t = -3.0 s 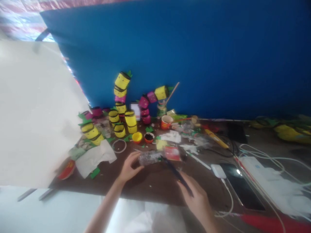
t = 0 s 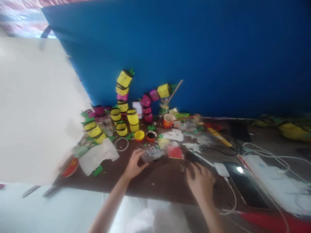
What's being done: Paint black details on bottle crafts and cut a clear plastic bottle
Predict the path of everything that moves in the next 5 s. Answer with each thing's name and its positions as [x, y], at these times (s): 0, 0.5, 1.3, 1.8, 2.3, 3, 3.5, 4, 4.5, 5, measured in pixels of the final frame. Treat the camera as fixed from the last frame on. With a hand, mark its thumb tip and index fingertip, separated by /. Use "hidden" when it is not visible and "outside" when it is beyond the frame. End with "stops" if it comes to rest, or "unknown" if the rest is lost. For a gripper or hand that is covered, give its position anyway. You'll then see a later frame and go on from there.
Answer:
left hand: [146, 163]/[144, 152] [147, 165]/[145, 154] [147, 165]/[145, 155] [146, 165]/[146, 155] [147, 166]/[147, 157] [147, 166]/[146, 156] [147, 165]/[146, 155] stops
right hand: [189, 168]/[190, 163] [152, 156]/[154, 156] [161, 152]/[160, 149] [163, 157]/[163, 155] [154, 160]/[157, 156] [156, 161]/[153, 159] [154, 159]/[153, 164] [154, 160]/[156, 157] [155, 157]/[155, 159] [154, 158]/[154, 161]

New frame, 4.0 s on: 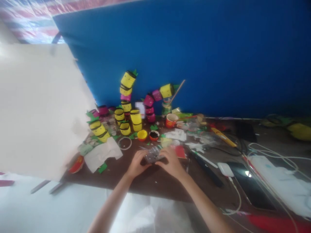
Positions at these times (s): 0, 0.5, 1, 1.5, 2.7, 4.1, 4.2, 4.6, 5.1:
clear and green bottle label: hidden hidden hidden hidden [157, 153] [160, 147] [161, 146] [161, 143] [167, 138]
left hand: [151, 164]/[148, 153] [150, 164]/[148, 153] [150, 163]/[148, 152] [150, 164]/[147, 152] [149, 163]/[151, 155] [150, 165]/[149, 154] [151, 164]/[148, 152] [150, 161]/[146, 150] [145, 158]/[147, 151]
right hand: [156, 159]/[159, 156] [157, 156]/[157, 158] [157, 156]/[157, 160] [157, 157]/[157, 161] [153, 155]/[154, 149] [163, 137]/[164, 141] [161, 138]/[162, 142] [163, 136]/[164, 140] [175, 130]/[175, 133]

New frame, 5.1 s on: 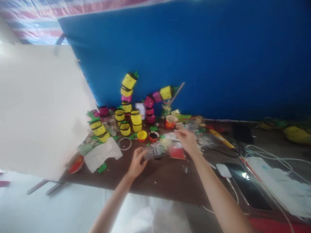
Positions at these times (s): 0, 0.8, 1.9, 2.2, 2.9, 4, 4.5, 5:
clear and green bottle label: [167, 139] [163, 139] [166, 137] [167, 138] [166, 139] [169, 179] hidden hidden
left hand: [145, 159]/[147, 151] [149, 161]/[145, 149] [147, 161]/[146, 153] [148, 162]/[147, 154] [151, 160]/[146, 149] [148, 160]/[143, 149] [147, 159]/[143, 149] [149, 164]/[146, 151]
right hand: [175, 131]/[175, 134] [167, 133]/[167, 137] [176, 126]/[176, 130] [179, 125]/[177, 128] [173, 134]/[173, 138] [249, 205]/[250, 205] unknown

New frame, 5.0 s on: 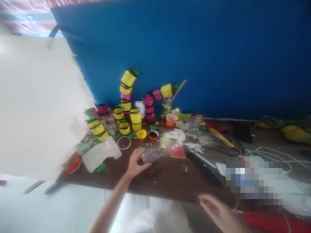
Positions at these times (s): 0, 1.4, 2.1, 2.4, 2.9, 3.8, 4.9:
clear plastic bottle: [156, 153] [152, 147] [155, 151] [155, 151] [156, 151] [163, 162] [159, 154]
black and yellow utility knife: [207, 170] [198, 158] [199, 161] [199, 164] [185, 162] [197, 167] [185, 172]
left hand: [149, 164]/[145, 150] [146, 163]/[139, 147] [148, 161]/[145, 148] [148, 160]/[144, 147] [147, 159]/[144, 147] [152, 171]/[149, 156] [146, 161]/[145, 150]
right hand: [200, 202]/[196, 200] [192, 155]/[192, 147] [201, 164]/[199, 159] [198, 164]/[194, 161] [186, 170]/[185, 161] [197, 174]/[198, 166] [188, 179]/[186, 168]

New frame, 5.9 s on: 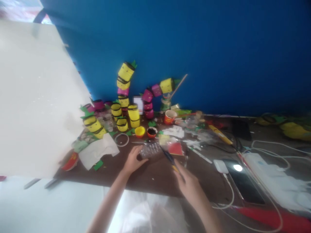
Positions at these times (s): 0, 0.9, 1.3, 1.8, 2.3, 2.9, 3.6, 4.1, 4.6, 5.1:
black and yellow utility knife: [173, 164] [174, 161] [171, 159] [168, 153] [167, 149] [169, 152] [169, 152] [169, 152] [170, 153] [171, 154]
right hand: [177, 171]/[173, 159] [177, 167]/[174, 156] [175, 164]/[170, 154] [173, 160]/[168, 151] [171, 158]/[166, 149] [173, 157]/[170, 149] [174, 158]/[170, 149] stops

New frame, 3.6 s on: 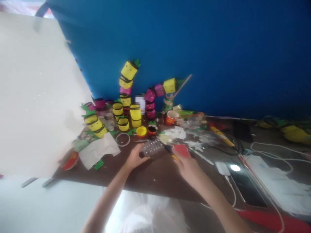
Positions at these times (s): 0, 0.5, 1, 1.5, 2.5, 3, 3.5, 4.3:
black and yellow utility knife: [172, 153] [171, 153] [172, 154] [173, 155] [171, 150] [171, 148] [167, 149] [199, 153]
right hand: [176, 159]/[172, 149] [175, 161]/[170, 150] [179, 162]/[173, 152] [178, 161]/[172, 151] [176, 155]/[169, 145] [176, 153]/[168, 145] [171, 149]/[165, 146] [201, 157]/[197, 149]

